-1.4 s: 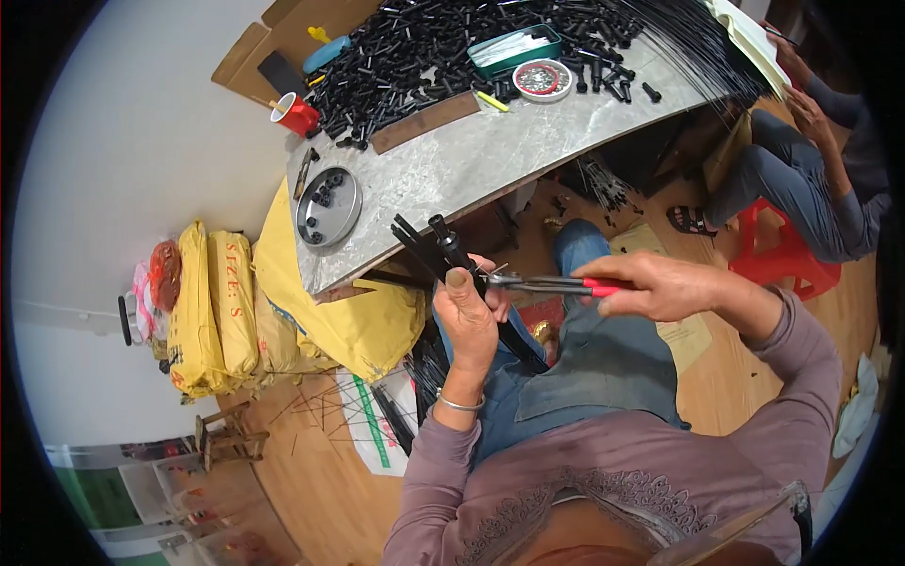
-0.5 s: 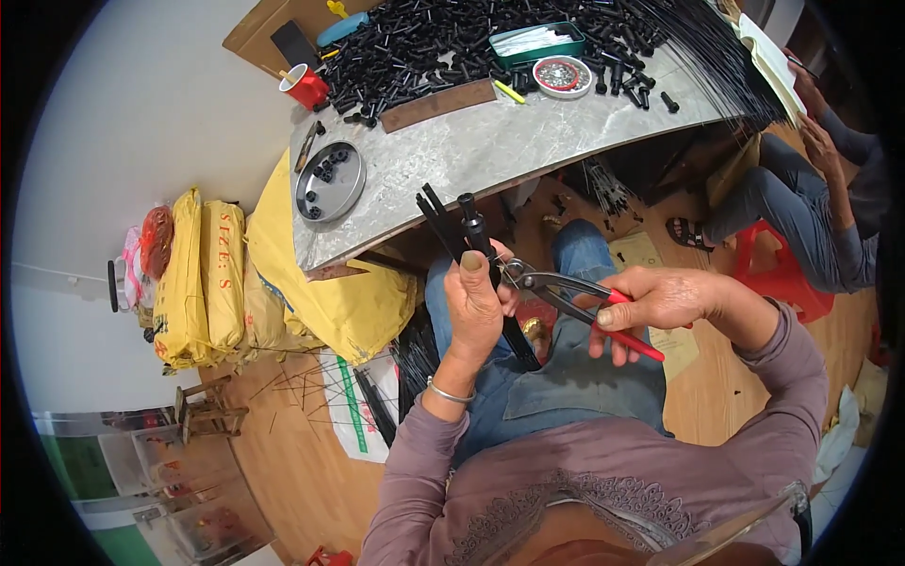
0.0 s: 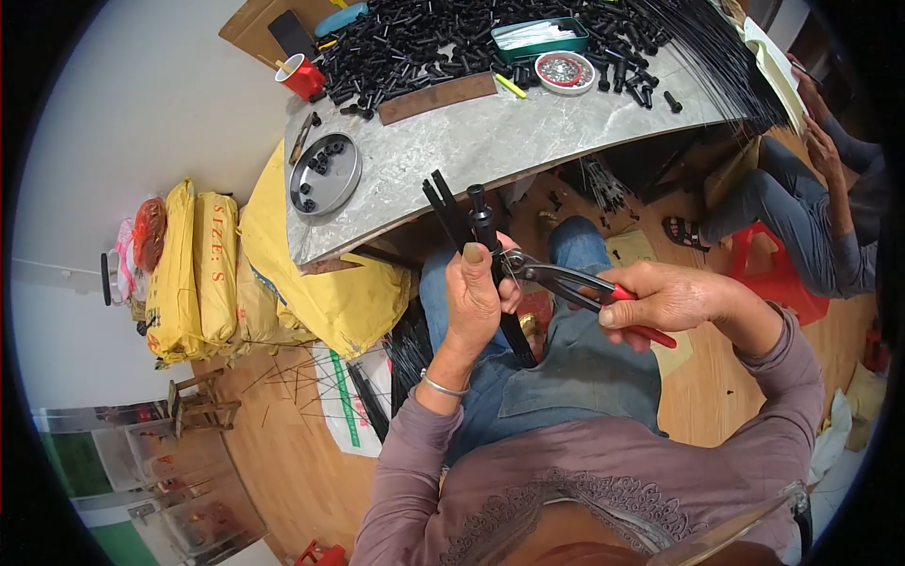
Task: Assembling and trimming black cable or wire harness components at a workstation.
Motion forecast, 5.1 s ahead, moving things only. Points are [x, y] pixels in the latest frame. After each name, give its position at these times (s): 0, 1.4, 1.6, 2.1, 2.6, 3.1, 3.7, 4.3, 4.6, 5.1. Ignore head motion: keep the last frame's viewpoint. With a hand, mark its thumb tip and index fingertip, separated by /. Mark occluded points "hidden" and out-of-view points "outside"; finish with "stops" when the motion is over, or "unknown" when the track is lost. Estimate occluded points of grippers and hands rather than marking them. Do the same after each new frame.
red-handled pincers: [583, 290] [573, 221] [576, 230] [572, 257] [586, 303] [590, 297] [599, 296] [595, 255] [593, 251] [589, 261]
bundle of thin black ribs: [486, 280] [485, 268] [482, 271] [486, 269] [509, 278] [507, 279] [500, 285] [492, 282] stops
left hand: [469, 244]/[514, 256] [458, 225]/[500, 239] [479, 231]/[496, 237] [485, 224]/[496, 240] [505, 241]/[516, 237] [465, 240]/[513, 244] [475, 238]/[515, 247] [471, 234]/[506, 241] stops
right hand: [598, 318]/[591, 321] [619, 230]/[604, 206] [618, 240]/[605, 216] [600, 273]/[605, 259] [607, 360]/[584, 334] [608, 336]/[611, 338] [629, 338]/[624, 330] [634, 281]/[631, 254] [637, 272]/[630, 246] [617, 289]/[616, 255]

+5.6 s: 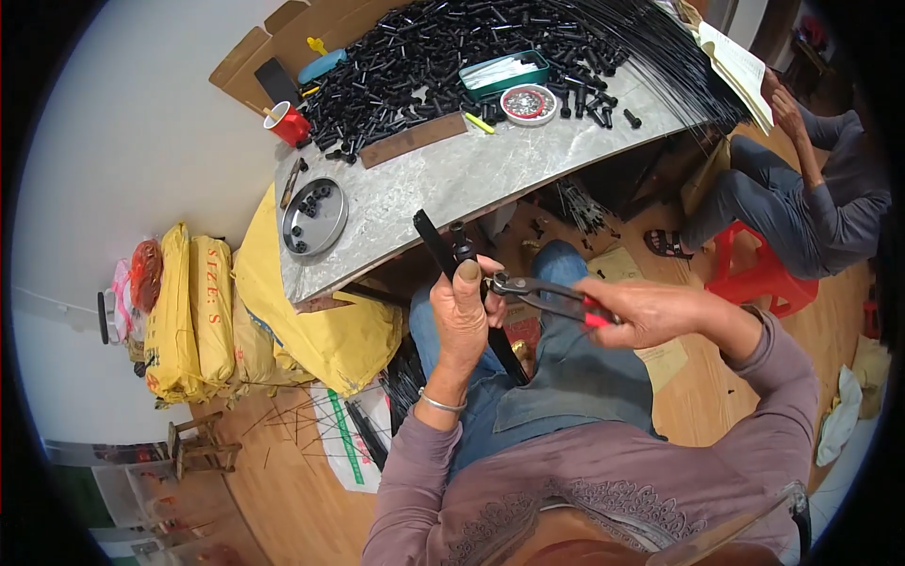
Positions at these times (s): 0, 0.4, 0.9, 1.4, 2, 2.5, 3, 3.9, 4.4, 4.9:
red-handled pincers: [566, 301] [569, 312] [576, 315] [559, 320] [551, 309] [557, 246] [514, 101] [511, 179] [498, 223] [501, 233]
bundle of thin black ribs: [481, 304] [479, 305] [480, 305] [475, 302] [473, 296] [467, 291] [474, 286] [461, 285] [465, 294] [466, 302]
left hand: [464, 262]/[494, 272] [456, 267]/[496, 273] [467, 268]/[502, 271] [456, 265]/[505, 277] [453, 253]/[502, 270] [438, 240]/[479, 259] [450, 235]/[490, 252] [434, 242]/[469, 234] [441, 260]/[471, 249] [443, 265]/[473, 253]
right hand: [592, 328]/[580, 306] [607, 362]/[602, 350] [615, 337]/[618, 351] [594, 334]/[580, 369] [564, 334]/[567, 353] [560, 253]/[558, 239] [528, 105]/[530, 102] [497, 210]/[505, 230] [477, 252]/[480, 267] [478, 257]/[462, 255]

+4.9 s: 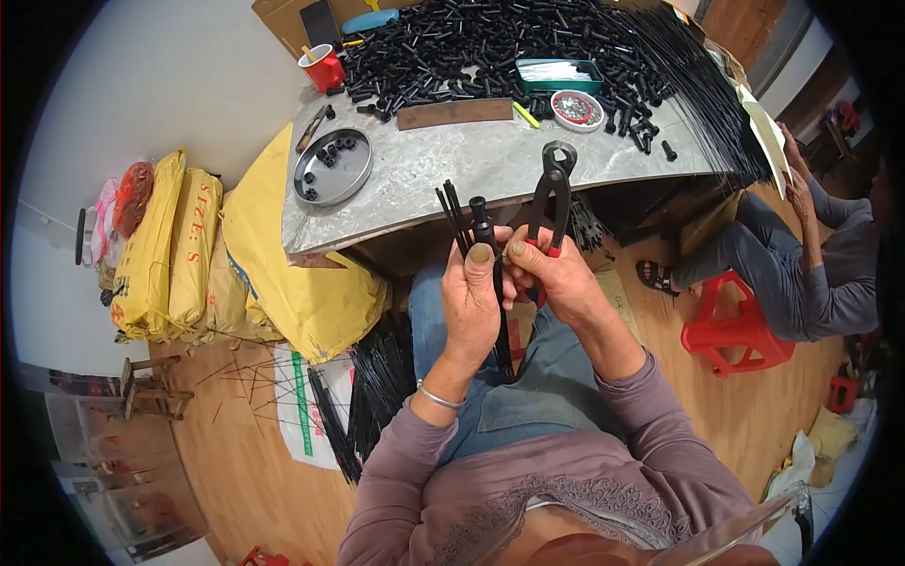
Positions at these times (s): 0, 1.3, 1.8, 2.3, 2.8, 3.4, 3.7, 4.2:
red-handled pincers: [549, 224] [565, 326] [552, 309] [574, 301] [530, 160] [536, 146] stops
bundle of thin black ribs: [491, 287] [481, 286] [472, 283] [484, 284] [474, 268] [456, 226] [568, 265] [558, 278]
left hand: [479, 244]/[505, 239] [458, 233]/[514, 264] [444, 222]/[491, 253] [461, 223]/[506, 257] [460, 188]/[467, 208] [306, 132]/[331, 156] [409, 218]/[446, 230] [593, 290]/[586, 267]
right hand: [513, 244]/[492, 239] [556, 344]/[539, 355] [536, 323]/[527, 325] [554, 323]/[559, 329] [503, 182]/[529, 161] [520, 297]/[500, 285] [643, 257]/[617, 256] [523, 282]/[540, 280]

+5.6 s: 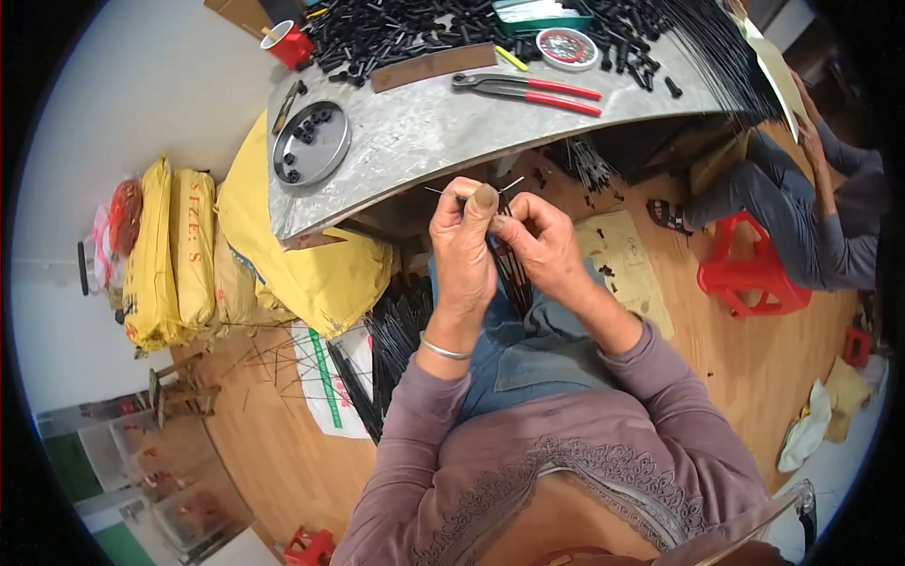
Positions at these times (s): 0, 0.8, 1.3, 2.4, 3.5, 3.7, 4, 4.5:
bundle of thin black ribs: [506, 266] [482, 251] [483, 221] [515, 232] [513, 242] stops
left hand: [491, 194]/[488, 211] [354, 149]/[351, 146] [323, 128]/[317, 124] [465, 149]/[478, 150] [460, 145]/[466, 148] [466, 145]/[468, 155] [470, 143]/[465, 158] [483, 149]/[477, 155]
right hand: [494, 228]/[510, 236] [467, 217]/[467, 216] [467, 189]/[465, 193] [493, 205]/[492, 211] [488, 212]/[489, 217] unknown

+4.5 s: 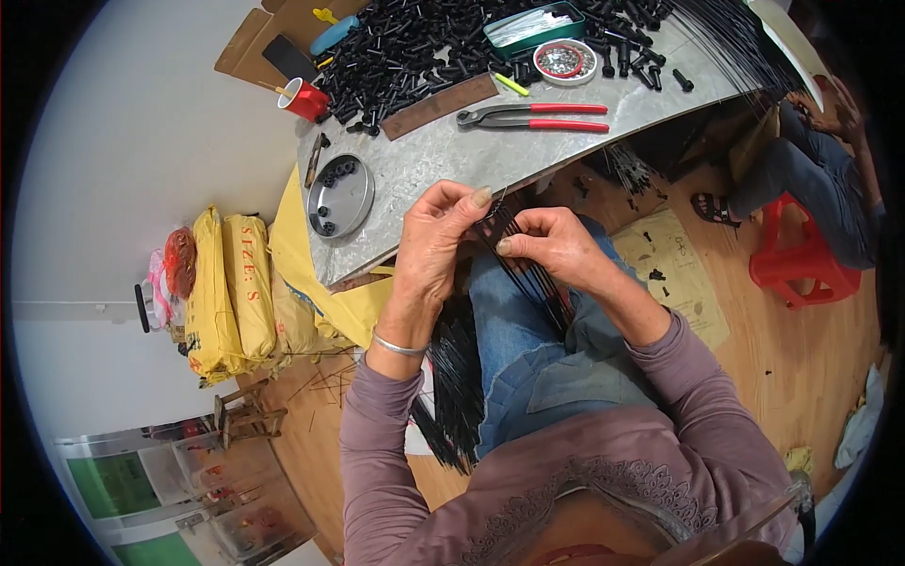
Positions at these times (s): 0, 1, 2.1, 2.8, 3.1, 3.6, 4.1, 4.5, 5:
red-handled pincers: [530, 116] [530, 116] [530, 116] [530, 116] [530, 116] [530, 116] [530, 116] [530, 116] [527, 86]
bundle of thin black ribs: [530, 276] [533, 272] [529, 276] [524, 298] [523, 302] [506, 308] [512, 311] [502, 319] [487, 314]
small black plastic cap: [481, 209] [484, 201] [487, 200] [469, 237] [472, 248] [445, 254] [444, 260] stops
left hand: [480, 193]/[479, 197] [487, 211]/[484, 191] [502, 199]/[490, 188] [491, 243]/[485, 231] [504, 259]/[500, 259] [411, 252]/[462, 245] [421, 252]/[476, 255] [403, 258]/[458, 264] [402, 257]/[472, 247]
right hand: [502, 246]/[509, 253] [513, 231]/[515, 237] [505, 235]/[522, 239] [508, 260]/[514, 268] [506, 270]/[513, 275] [467, 265]/[457, 231] [466, 252]/[495, 250] [500, 168]/[507, 152] [540, 111]/[557, 109]

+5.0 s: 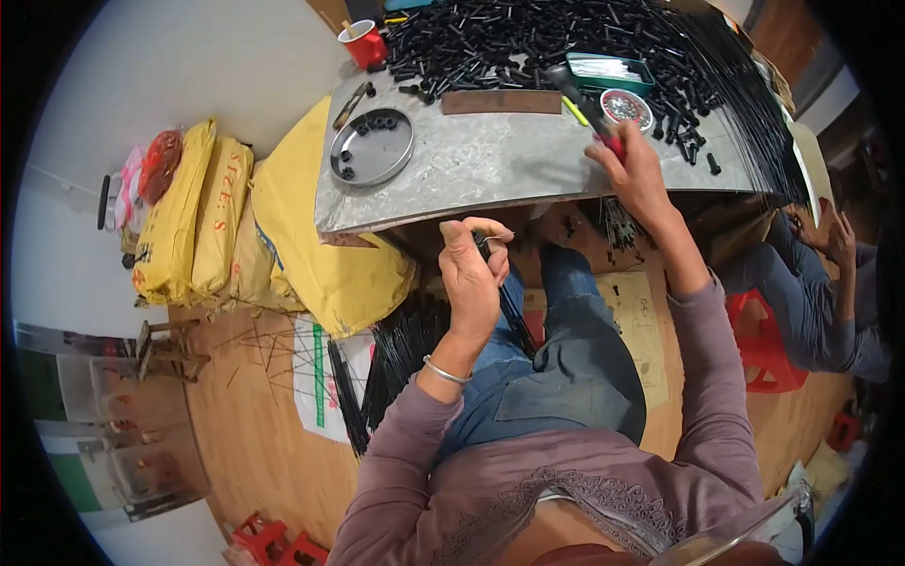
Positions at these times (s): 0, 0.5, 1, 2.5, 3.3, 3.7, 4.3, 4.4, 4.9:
red-handled pincers: [594, 119] [596, 213] [585, 229] [582, 303] [580, 304] [574, 317] [622, 130] [630, 108] [628, 98]
small black plastic cap: [479, 239] [503, 240] [495, 244] [498, 260] [513, 261] [513, 260] [495, 249] [497, 246] [496, 241]
left hand: [447, 223]/[508, 238] [473, 216]/[515, 238] [467, 218]/[506, 239] [473, 233]/[516, 266] [486, 226]/[529, 263] [491, 226]/[531, 266] [469, 219]/[515, 256] [473, 217]/[518, 253] [472, 210]/[517, 245]
right hand: [598, 144]/[612, 148] [636, 216]/[629, 197] [621, 241]/[625, 222] [598, 311]/[607, 329] [581, 324]/[570, 326] [566, 324]/[579, 358] [638, 143]/[635, 128] [636, 116]/[635, 106] [626, 108]/[636, 107]

